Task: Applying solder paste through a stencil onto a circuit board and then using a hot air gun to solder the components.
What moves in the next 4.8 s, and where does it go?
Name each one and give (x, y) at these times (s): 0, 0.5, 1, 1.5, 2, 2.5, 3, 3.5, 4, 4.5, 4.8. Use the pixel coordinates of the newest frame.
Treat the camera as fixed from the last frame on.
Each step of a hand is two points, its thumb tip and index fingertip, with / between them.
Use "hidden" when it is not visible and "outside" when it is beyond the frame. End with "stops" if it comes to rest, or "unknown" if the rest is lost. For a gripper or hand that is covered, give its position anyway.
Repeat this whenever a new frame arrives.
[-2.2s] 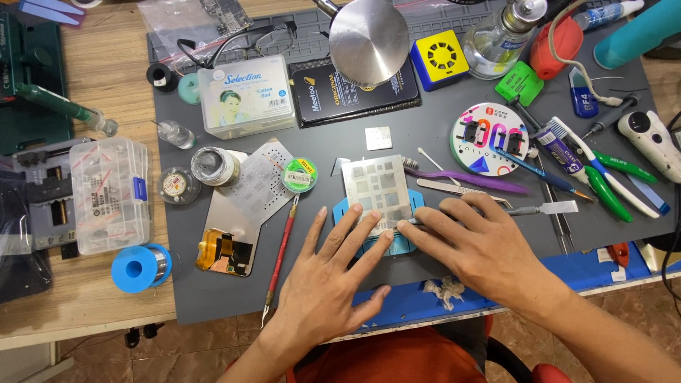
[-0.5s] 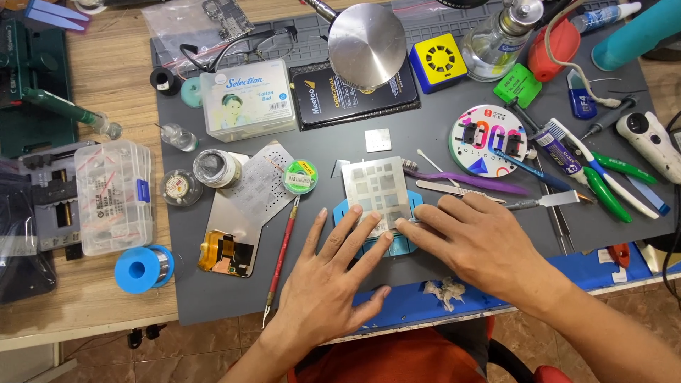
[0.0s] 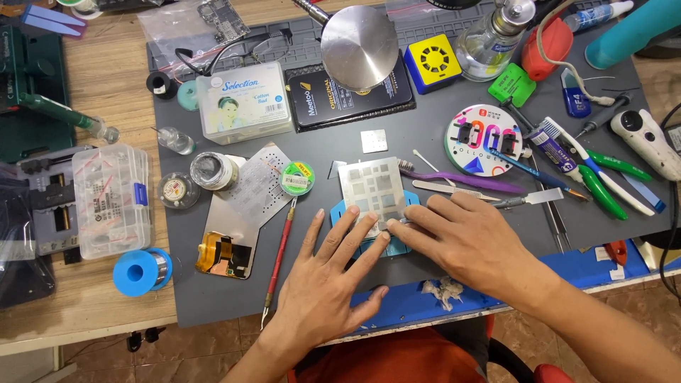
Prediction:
double-ended metal spatula: (471, 212) (468, 211) (486, 215) (477, 215) (463, 225) (466, 225) (472, 221) (471, 222) (474, 221) (480, 212) (475, 220)
right hand: (415, 229)/(394, 221) (414, 233)/(390, 222) (439, 223)/(426, 207) (427, 229)/(411, 216) (423, 232)/(396, 224) (425, 235)/(399, 225) (428, 228)/(401, 223) (422, 235)/(400, 226) (421, 235)/(399, 226) (426, 227)/(404, 221) (445, 233)/(402, 219)

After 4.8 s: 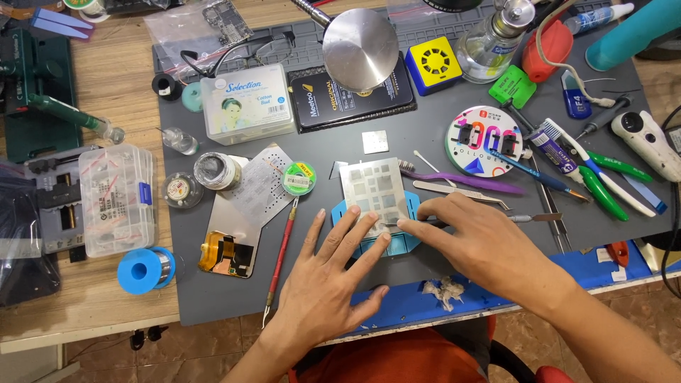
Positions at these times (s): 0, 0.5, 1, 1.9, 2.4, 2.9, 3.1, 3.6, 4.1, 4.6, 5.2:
double-ended metal spatula: (475, 220) (475, 211) (475, 208) (459, 185) (460, 185) (462, 185) (459, 187) (456, 187) (458, 187) (447, 193) (524, 199)
right hand: (445, 234)/(402, 220) (431, 228)/(401, 220) (424, 229)/(401, 220) (419, 221)/(395, 217) (422, 218)/(396, 214) (421, 219)/(397, 213) (424, 219)/(397, 216) (415, 222)/(395, 217) (414, 222)/(394, 216) (409, 223)/(386, 223) (472, 213)/(452, 205)

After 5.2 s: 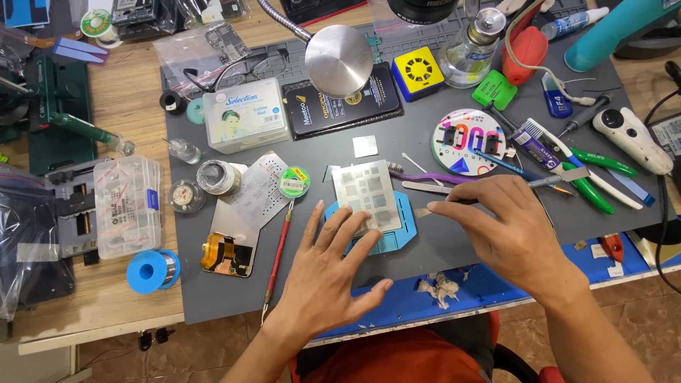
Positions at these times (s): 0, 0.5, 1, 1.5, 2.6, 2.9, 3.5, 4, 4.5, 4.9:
double-ended metal spatula: (501, 193) (522, 201) (535, 208) (466, 209) (380, 214) (395, 224) (415, 230) (423, 231) (408, 238) (417, 224)
small open solder paste jar: (218, 178) (218, 178) (218, 178) (218, 178) (300, 254) (304, 251) (305, 247) (303, 242) (308, 245) (283, 229)
left hand: (391, 281)/(378, 237) (395, 266)/(381, 233) (393, 258)/(379, 231) (239, 185)/(171, 147) (305, 282)/(311, 228) (312, 276)/(308, 227) (315, 271)/(306, 228) (316, 263)/(302, 222) (318, 269)/(308, 227) (300, 249)/(276, 212)
right hand: (455, 209)/(434, 201) (470, 213)/(449, 205) (483, 216)/(460, 210) (407, 208)/(401, 193) (356, 235)/(324, 241) (353, 235)/(332, 232) (364, 240)/(334, 229) (367, 221)/(341, 211) (362, 238)/(351, 224) (384, 220)/(368, 198)

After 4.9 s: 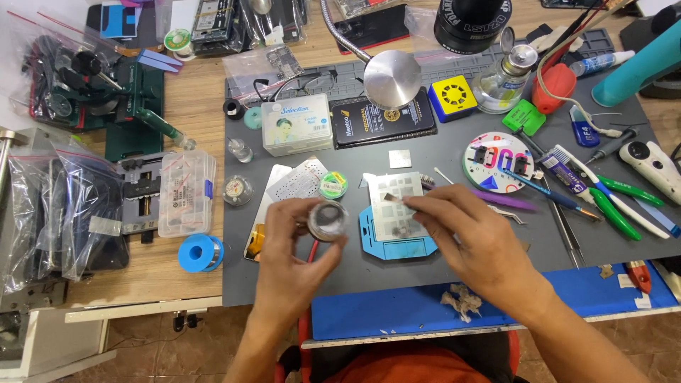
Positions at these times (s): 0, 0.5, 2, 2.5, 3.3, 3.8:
double-ended metal spatula: (455, 220) (537, 209) (460, 175) (465, 180) stops
small open solder paste jar: (328, 220) (255, 185) (272, 176) stops
short thin metal strip: (360, 181) (360, 181) hidden (352, 162) (404, 217) (413, 218)
left hand: (341, 240)/(323, 204) (267, 197)/(238, 166) (358, 190)/(370, 159) (348, 164)/(361, 156) (398, 215)/(398, 203) (373, 202)/(385, 206)
right hand: (421, 219)/(408, 197) (514, 196)/(512, 177) (447, 164)/(445, 156) (466, 162)/(463, 154) (415, 215)/(410, 213) (429, 210)/(421, 219)

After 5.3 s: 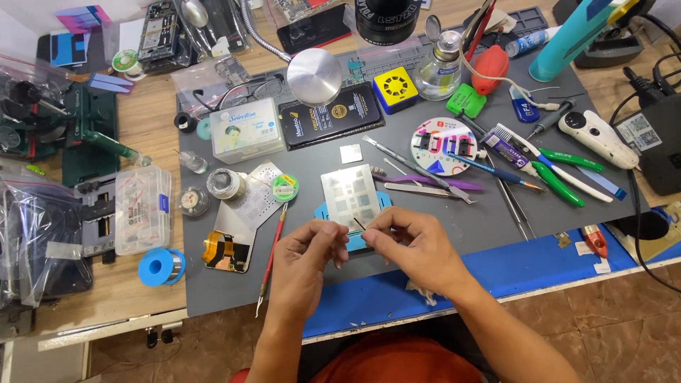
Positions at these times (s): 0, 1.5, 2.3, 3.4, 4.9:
short thin metal strip: (360, 223) (371, 227) hidden (358, 200) (355, 215)
left hand: (332, 226)/(348, 235) (373, 234)/(369, 216) (357, 207)/(370, 206) (326, 197)/(336, 201) (334, 226)/(338, 216)
right hand: (367, 234)/(369, 242) (380, 231)/(386, 249) (415, 249)/(415, 248) (369, 189)/(368, 196) (362, 205)/(362, 206)

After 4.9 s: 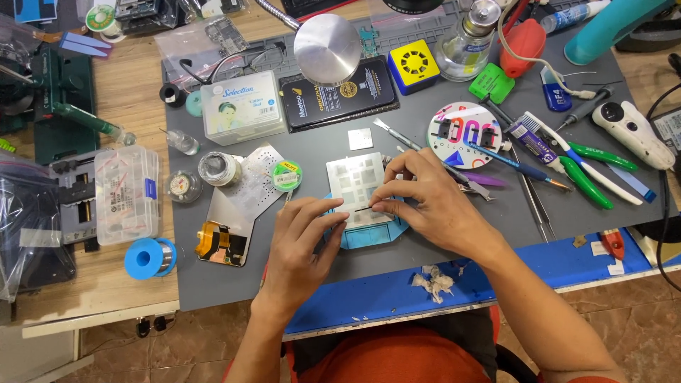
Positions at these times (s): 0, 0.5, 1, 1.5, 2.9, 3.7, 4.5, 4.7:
curved metal tweezers: (452, 185) (452, 185) (452, 185) (452, 185) (452, 185) (452, 185) (452, 191) (438, 203)
left hand: (342, 224)/(347, 214) (355, 234)/(357, 222) (355, 227)/(353, 217) (357, 228)/(357, 217) (284, 224)/(274, 210) (271, 228)/(277, 211) (320, 235)/(324, 224) (360, 251)/(362, 227)
right hand: (373, 202)/(373, 202) (376, 196)/(372, 190) (389, 194)/(381, 180) (393, 194)/(384, 181) (498, 161)/(496, 155) (492, 170)/(494, 161) (451, 193)/(462, 184) (438, 207)/(451, 193)

